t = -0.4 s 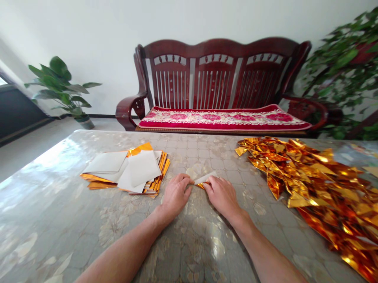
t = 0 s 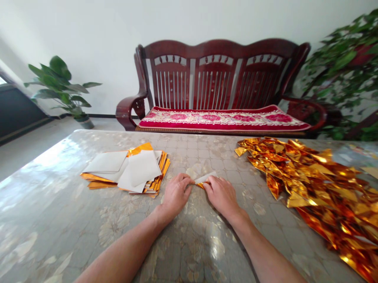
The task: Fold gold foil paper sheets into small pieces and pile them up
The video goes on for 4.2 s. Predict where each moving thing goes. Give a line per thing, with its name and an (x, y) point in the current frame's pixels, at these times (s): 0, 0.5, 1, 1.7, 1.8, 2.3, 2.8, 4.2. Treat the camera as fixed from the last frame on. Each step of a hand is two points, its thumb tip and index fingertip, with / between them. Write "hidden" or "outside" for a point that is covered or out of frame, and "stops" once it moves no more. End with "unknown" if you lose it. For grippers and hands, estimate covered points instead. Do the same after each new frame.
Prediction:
left hand: (190, 186)/(194, 184) (192, 184)/(195, 185) (193, 184)/(196, 186) (192, 185)/(194, 187) (192, 185)/(194, 187) (194, 185)/(193, 188) (193, 184)/(191, 186) (199, 193)/(201, 194)

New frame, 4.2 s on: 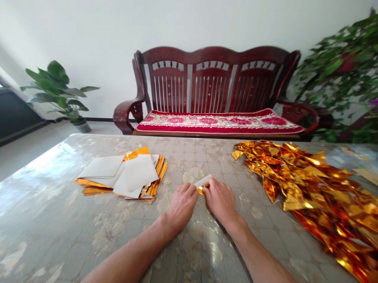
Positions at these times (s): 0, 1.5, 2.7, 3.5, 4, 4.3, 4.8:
gold foil paper sheet: (201, 186) (208, 190) (206, 195) stops
left hand: (196, 197)/(198, 198) (207, 201)/(208, 199) (206, 199)/(209, 191) stops
right hand: (206, 187)/(207, 188) (214, 183)/(215, 184) (212, 186)/(207, 184) stops

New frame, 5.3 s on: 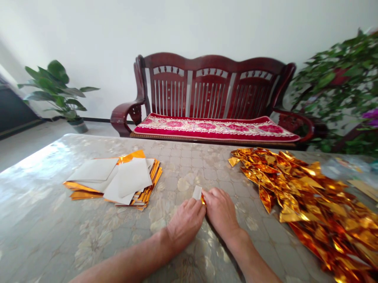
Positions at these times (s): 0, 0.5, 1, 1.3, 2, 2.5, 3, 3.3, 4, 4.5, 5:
left hand: (201, 214)/(203, 213) (188, 204)/(190, 205) (196, 195)/(191, 194) (196, 195)/(192, 193) (194, 192)/(191, 195) (193, 192)/(192, 196) (193, 192)/(191, 195) (193, 197)/(192, 197) (197, 196)/(192, 197) stops

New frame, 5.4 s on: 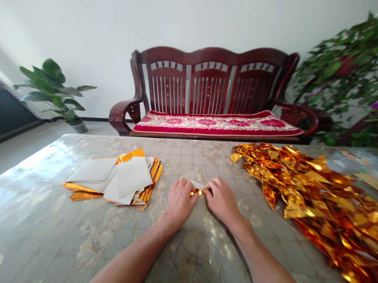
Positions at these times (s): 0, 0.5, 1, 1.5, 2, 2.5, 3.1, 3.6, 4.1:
gold foil paper sheet: (198, 189) (198, 189) (194, 187) (193, 189) (193, 188) (193, 189) (191, 191) stops
left hand: (195, 192)/(193, 193) (195, 193)/(194, 191) (195, 201)/(198, 197) (191, 222)/(198, 198) (191, 223)/(198, 200) (187, 191)/(190, 194) (187, 182)/(189, 183) (184, 190)/(184, 189) (186, 194)/(184, 194)
right hand: (207, 189)/(207, 192) (207, 189)/(206, 190) (203, 189)/(205, 188) (203, 189)/(205, 186) (202, 188)/(203, 186) (200, 189)/(197, 186) (199, 188)/(196, 187) (197, 190)/(194, 190) (199, 197)/(197, 197)

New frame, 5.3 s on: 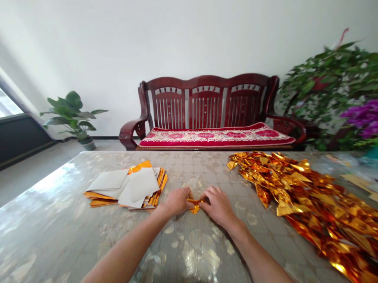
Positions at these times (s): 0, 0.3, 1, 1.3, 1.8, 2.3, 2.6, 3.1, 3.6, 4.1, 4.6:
gold foil paper sheet: (196, 204) (194, 196) (198, 197) (197, 205) (196, 207) (194, 203) (193, 203) (190, 196) stops
left hand: (192, 205)/(190, 201) (190, 197)/(188, 202) (201, 208)/(200, 205) (188, 189)/(191, 194) (196, 199)/(192, 201) (190, 195)/(188, 198) (191, 197)/(185, 198) (185, 192)/(180, 195) (191, 197)/(190, 196) (187, 192)/(185, 197) (189, 194)/(186, 199)
right hand: (201, 202)/(202, 201) (205, 192)/(205, 193) (200, 192)/(197, 195) (196, 196)/(194, 203) (196, 198)/(198, 207) (196, 199)/(195, 203) (195, 199)/(194, 203) (199, 193)/(198, 194) (202, 194)/(201, 198) (200, 196)/(199, 189) (199, 197)/(196, 192)

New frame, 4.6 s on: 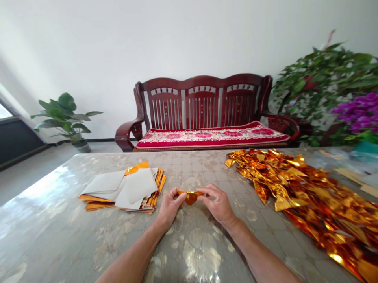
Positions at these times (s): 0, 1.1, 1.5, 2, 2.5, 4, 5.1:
gold foil paper sheet: (191, 197) (190, 198) (190, 199) (189, 201) (186, 195) (182, 194) (181, 195)
left hand: (188, 193)/(186, 198) (187, 195)/(184, 200) (188, 195)/(184, 200) (194, 200)/(194, 199) (185, 190)/(182, 201) (189, 193)/(188, 202) (188, 192)/(186, 201)
right hand: (198, 196)/(195, 191) (198, 196)/(196, 195) (196, 196)/(196, 198) (196, 196)/(198, 204) (197, 196)/(197, 198) (198, 190)/(198, 202) (193, 196)/(192, 196)

